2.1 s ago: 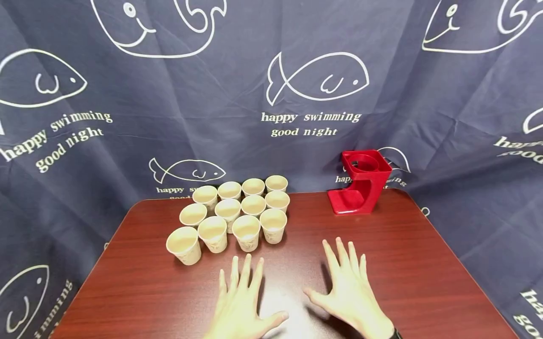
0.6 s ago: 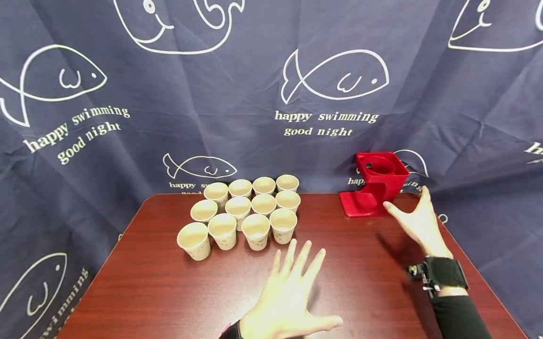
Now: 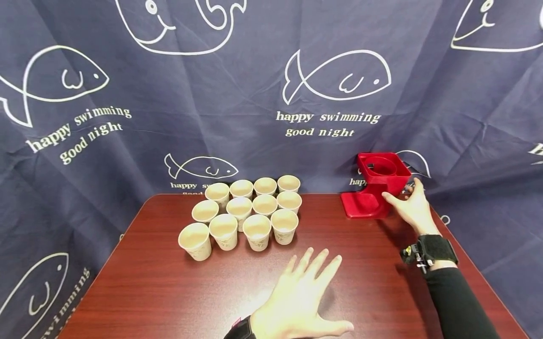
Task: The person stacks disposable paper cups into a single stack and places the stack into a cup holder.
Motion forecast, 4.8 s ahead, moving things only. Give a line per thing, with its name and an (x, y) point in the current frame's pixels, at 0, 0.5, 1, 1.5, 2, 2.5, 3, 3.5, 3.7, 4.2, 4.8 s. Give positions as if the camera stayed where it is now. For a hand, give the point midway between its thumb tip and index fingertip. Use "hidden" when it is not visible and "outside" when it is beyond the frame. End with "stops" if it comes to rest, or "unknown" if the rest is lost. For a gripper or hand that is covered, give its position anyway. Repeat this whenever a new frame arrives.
red plastic cup holder: (380, 185) (379, 184) (379, 185) (378, 189) (377, 198) (374, 212) (368, 219) (361, 224) (361, 225) (357, 226) (349, 233)
left hand: (345, 293) (339, 296) (330, 293) (322, 290) (318, 290) (307, 288) (321, 280) (330, 265) (328, 262) (320, 263) (313, 269)
right hand: (401, 185) (391, 187) (391, 191) (390, 199) (390, 208) (387, 219) (381, 226) (374, 232) (372, 235) (369, 238) (362, 245)

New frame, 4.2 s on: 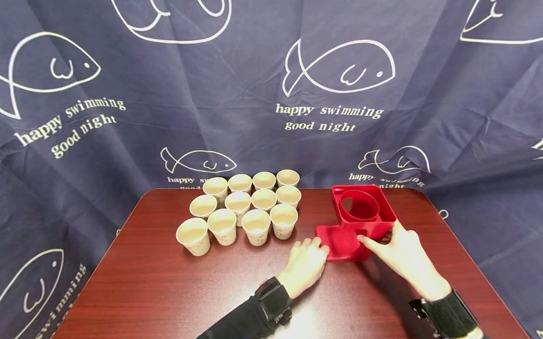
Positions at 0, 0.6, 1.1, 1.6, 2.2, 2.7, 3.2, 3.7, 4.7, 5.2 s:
red plastic cup holder: (358, 222) (350, 229) (342, 234) stops
left hand: (319, 259) (313, 264) (306, 269) (306, 271) (308, 274) (298, 277) (279, 277) (269, 283) (263, 277) (240, 262)
right hand: (369, 234) (362, 241) (355, 247) (356, 248) (359, 252) (346, 282) (313, 286) (290, 291) (286, 281) (285, 274)

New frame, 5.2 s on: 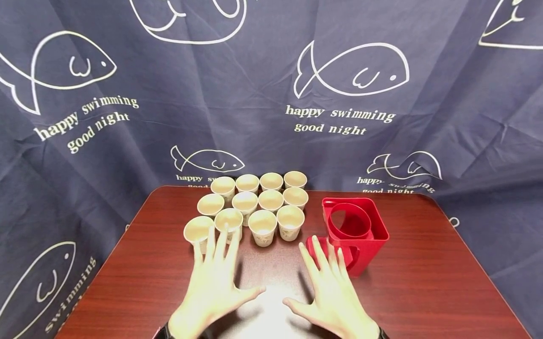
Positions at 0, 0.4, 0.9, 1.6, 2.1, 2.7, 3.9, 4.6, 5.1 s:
white paper cup: (199, 232) (199, 232) (199, 232) (200, 233) (201, 238) (207, 256) (271, 290) (286, 295) (286, 295)
left hand: (247, 262) (216, 241) (191, 227) (194, 231) (196, 238) (203, 258) (268, 298) (276, 295) (252, 280)
right hand: (291, 276) (283, 266) (283, 256) (271, 257) (272, 258) (278, 263) (285, 287) (288, 296) (284, 296)

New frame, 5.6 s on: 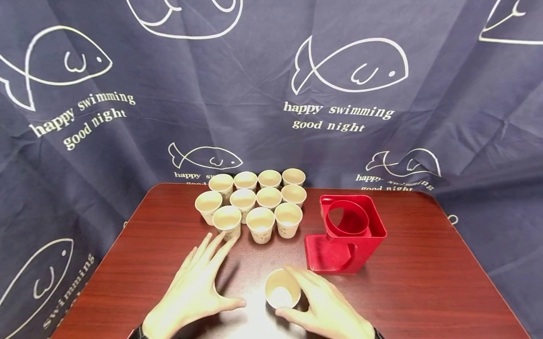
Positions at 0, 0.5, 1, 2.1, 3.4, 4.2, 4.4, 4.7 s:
white paper cup: (209, 206) (209, 206) (209, 206) (209, 205) (190, 212) (216, 224) (233, 234) (261, 255)
left hand: (237, 271) (223, 267) (205, 245) (196, 199) (184, 211) (212, 226) (231, 238) (257, 260)

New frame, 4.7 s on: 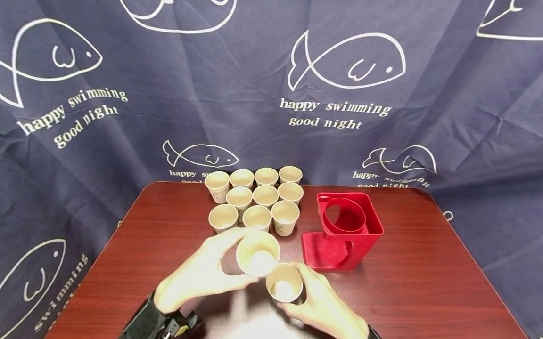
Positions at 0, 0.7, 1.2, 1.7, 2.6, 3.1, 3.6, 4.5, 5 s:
white paper cup: (258, 254) (284, 276) stops
white paper cup: (224, 219) (224, 219) (224, 219) (224, 219) (224, 219) (224, 219) (223, 217) (223, 222) (238, 223)
left hand: (254, 260) (283, 282) (284, 284) (281, 281) (214, 221) (213, 219) (218, 217) (219, 224) (237, 234)

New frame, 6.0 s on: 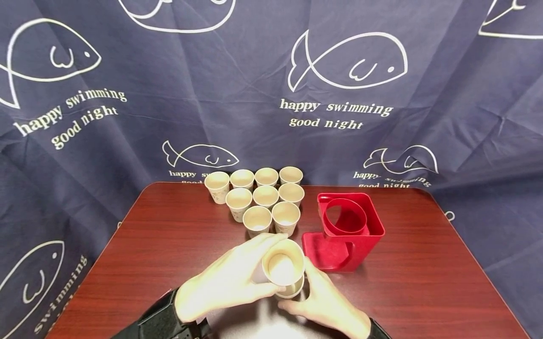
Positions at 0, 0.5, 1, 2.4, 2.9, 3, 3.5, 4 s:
white paper cup: (283, 263) (284, 265) (286, 271) stops
left hand: (286, 269) (287, 271) (287, 274) (279, 267) (258, 231) (255, 226) (250, 225) (256, 223)

